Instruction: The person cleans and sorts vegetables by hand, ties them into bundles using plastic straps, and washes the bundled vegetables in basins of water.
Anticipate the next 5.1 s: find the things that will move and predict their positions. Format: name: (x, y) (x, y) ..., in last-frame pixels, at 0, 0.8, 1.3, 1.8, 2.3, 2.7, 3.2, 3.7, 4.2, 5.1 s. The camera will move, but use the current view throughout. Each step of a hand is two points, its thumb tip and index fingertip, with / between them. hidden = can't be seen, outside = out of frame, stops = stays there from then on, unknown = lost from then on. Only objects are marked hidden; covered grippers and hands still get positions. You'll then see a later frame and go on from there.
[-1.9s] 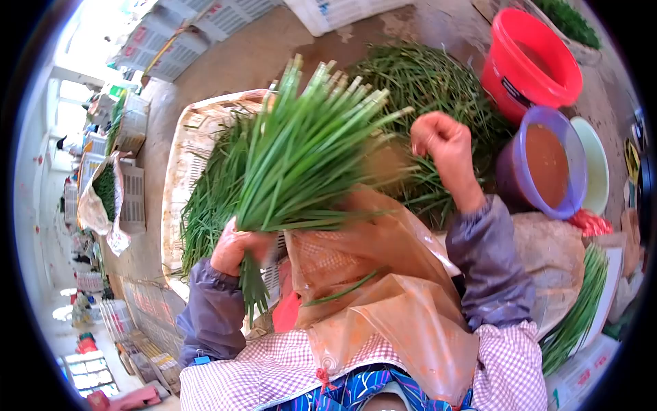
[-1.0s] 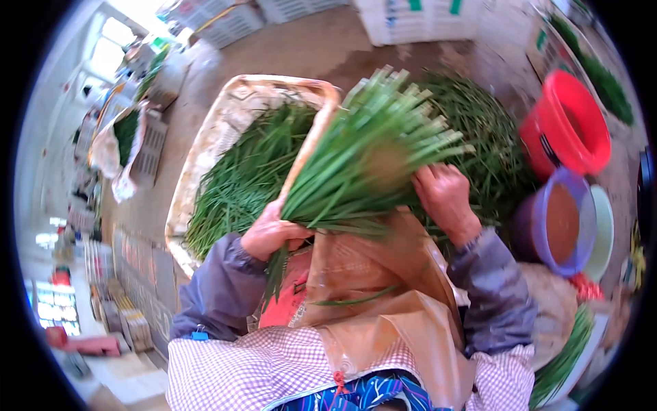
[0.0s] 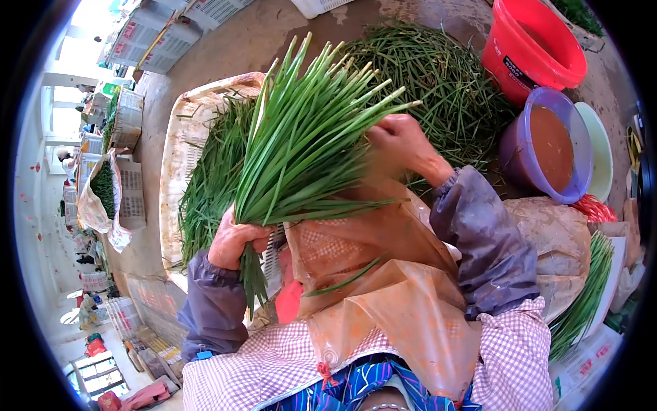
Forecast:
bunch of green garlic chives: (300, 149) (302, 150) (300, 152) (302, 152) (310, 142) (370, 55) (375, 190) (365, 230) (396, 235) (391, 247)
left hand: (268, 228)/(267, 209) (271, 228)/(268, 209) (271, 229)/(267, 210) (271, 228)/(269, 208) (260, 212)/(264, 182) (295, 49)/(318, 8) (287, 232)/(288, 192) (274, 297)/(283, 256) (390, 235)/(386, 153) (396, 244)/(409, 197)
right hand: (369, 131)/(372, 135) (397, 129)/(392, 138) (436, 112)/(437, 116) (363, 134)/(362, 141) (447, 126)/(448, 125) (455, 142)/(443, 127) (421, 145)/(374, 138) (416, 130)/(367, 135) (425, 136)/(378, 146) (457, 133)/(425, 117)

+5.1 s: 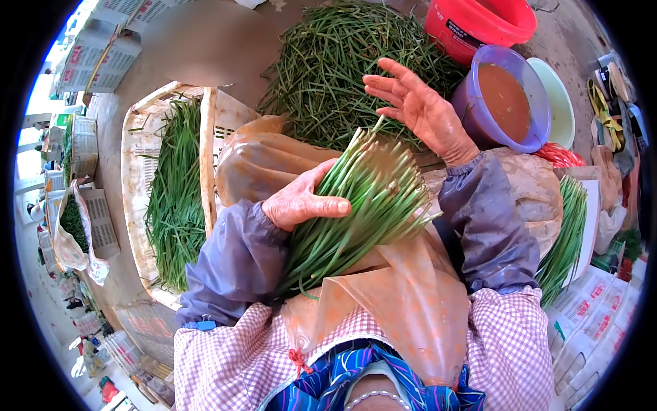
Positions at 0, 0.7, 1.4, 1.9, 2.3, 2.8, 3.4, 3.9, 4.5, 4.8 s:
bunch of green garlic chives: (349, 214) (346, 217) (336, 215) (340, 217) (340, 210) (336, 208) (336, 210) (314, 220) (325, 214) (333, 205)
left hand: (351, 208)/(359, 163) (343, 202)/(348, 162) (324, 196)/(334, 157) (340, 190)/(337, 155) (350, 181)/(354, 152) (346, 178)/(359, 150) (343, 174)/(352, 147) (352, 165)/(349, 153) (380, 149)/(371, 149) (367, 139)/(362, 134)
right hand: (395, 90)/(363, 82) (389, 102)/(370, 109) (458, 119)/(432, 116) (397, 128)/(369, 129) (394, 122)/(375, 128) (375, 123)/(359, 113) (434, 139)/(390, 134) (348, 121)/(353, 103) (342, 107)/(344, 86) (371, 93)/(368, 70)

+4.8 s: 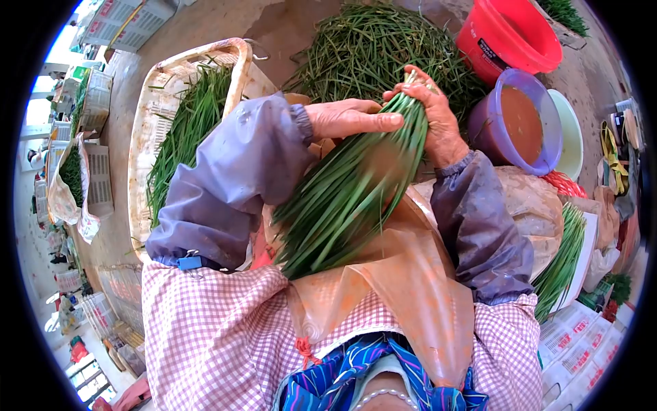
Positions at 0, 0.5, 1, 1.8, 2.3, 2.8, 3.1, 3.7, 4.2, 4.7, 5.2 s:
bunch of green garlic chives: (354, 185) (429, 134) (430, 129) (432, 130) (423, 138) (418, 141) (417, 145) stops
left hand: (403, 123)/(392, 123) (350, 129)/(354, 130) (365, 202)/(377, 192) (413, 174)/(398, 178) (389, 160)/(375, 177) (386, 194)/(379, 186) (381, 177)/(371, 179) (322, 145)/(321, 139) (358, 162)/(360, 156) (332, 134)/(334, 119) (373, 176)/(371, 179)
right hand: (408, 86)/(406, 67) (517, 71)/(516, 61) (517, 74)/(515, 67) (506, 77)/(505, 72) (498, 83)/(497, 80) (493, 84)/(493, 83) (489, 88)/(491, 83) (493, 90)/(492, 81) (496, 89)/(494, 79) (494, 92)/(494, 88) (495, 97)/(490, 99)

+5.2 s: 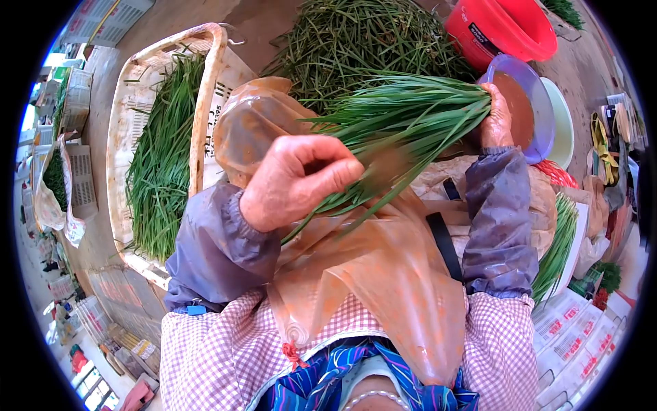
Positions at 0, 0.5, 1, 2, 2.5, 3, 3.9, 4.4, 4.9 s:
bunch of green garlic chives: (398, 134) (405, 123) (427, 131) (468, 139) (478, 142) (464, 91) (632, 204) (575, 339) (559, 319)
left hand: (355, 170)/(353, 172) (386, 175)/(377, 175) (314, 60)/(332, 84) (358, 81)/(355, 76) (375, 100)/(368, 96) (369, 65)/(372, 57) (510, 145)/(523, 136) (585, 238)/(584, 230) (574, 248)/(579, 252)
right hand: (487, 83)/(481, 85) (485, 81)/(483, 79) (525, 65)/(521, 46) (584, 84)/(578, 49) (587, 82)/(575, 63) (513, 38)/(520, 22) unknown

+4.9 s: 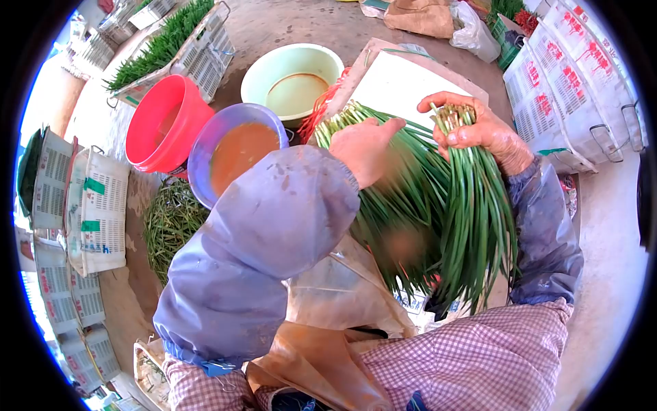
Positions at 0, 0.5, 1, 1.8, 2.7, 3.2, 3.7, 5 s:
bunch of green garlic chives: (474, 211) (465, 198) (463, 195) (457, 199) (394, 194) (376, 190) (414, 186) hidden
left hand: (373, 148)/(393, 128) (379, 148)/(377, 146) (396, 149)/(386, 141) (391, 155)/(385, 154) (187, 253)/(175, 232) (322, 164)/(314, 158) (320, 149)/(315, 144) (359, 142)/(365, 142)
right hand: (455, 144)/(423, 113) (461, 137)/(437, 112) (458, 137)/(435, 113) (457, 140)/(433, 116) (335, 129)/(328, 110) (340, 101)/(355, 83) (353, 196)/(376, 151) (399, 137)/(395, 131)

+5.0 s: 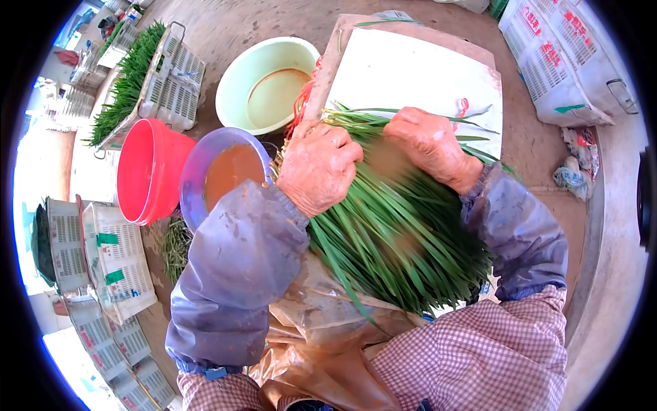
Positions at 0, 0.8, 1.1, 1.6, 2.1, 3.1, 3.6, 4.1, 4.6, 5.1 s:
left hand: (345, 161)/(352, 159) (342, 155)/(350, 139) (344, 157)/(351, 148) (346, 151)/(352, 137) (349, 147)/(347, 137) (352, 186)/(352, 168) (353, 183)/(352, 167) (354, 186)/(359, 165) (380, 205)/(386, 186) (377, 213)/(382, 195)
right hand: (395, 141)/(388, 136) (405, 144)/(404, 150) (379, 112)/(377, 119) (403, 148)/(399, 148) (465, 136)/(457, 137) (149, 248)/(142, 242) (413, 156)/(407, 148) (393, 130)/(394, 137) (241, 174)/(236, 168) (370, 134)/(370, 129)

